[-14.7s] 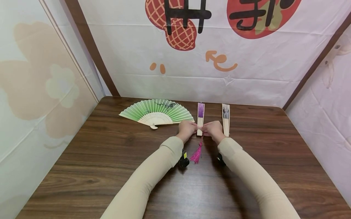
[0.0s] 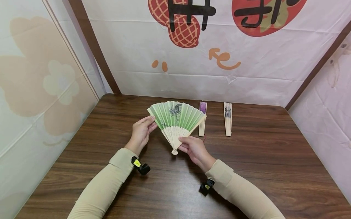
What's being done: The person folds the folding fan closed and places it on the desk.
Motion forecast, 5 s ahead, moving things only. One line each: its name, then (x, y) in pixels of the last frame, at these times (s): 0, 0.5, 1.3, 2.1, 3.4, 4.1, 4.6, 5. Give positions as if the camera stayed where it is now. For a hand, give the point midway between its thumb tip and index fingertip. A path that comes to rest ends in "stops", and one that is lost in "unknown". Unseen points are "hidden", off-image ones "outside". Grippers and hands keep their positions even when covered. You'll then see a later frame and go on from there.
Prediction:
left hand: (147, 117) (148, 117) (149, 116) (150, 118) (152, 119) (154, 119) stops
right hand: (172, 137) (171, 139) (172, 138) (170, 140) (169, 142) stops

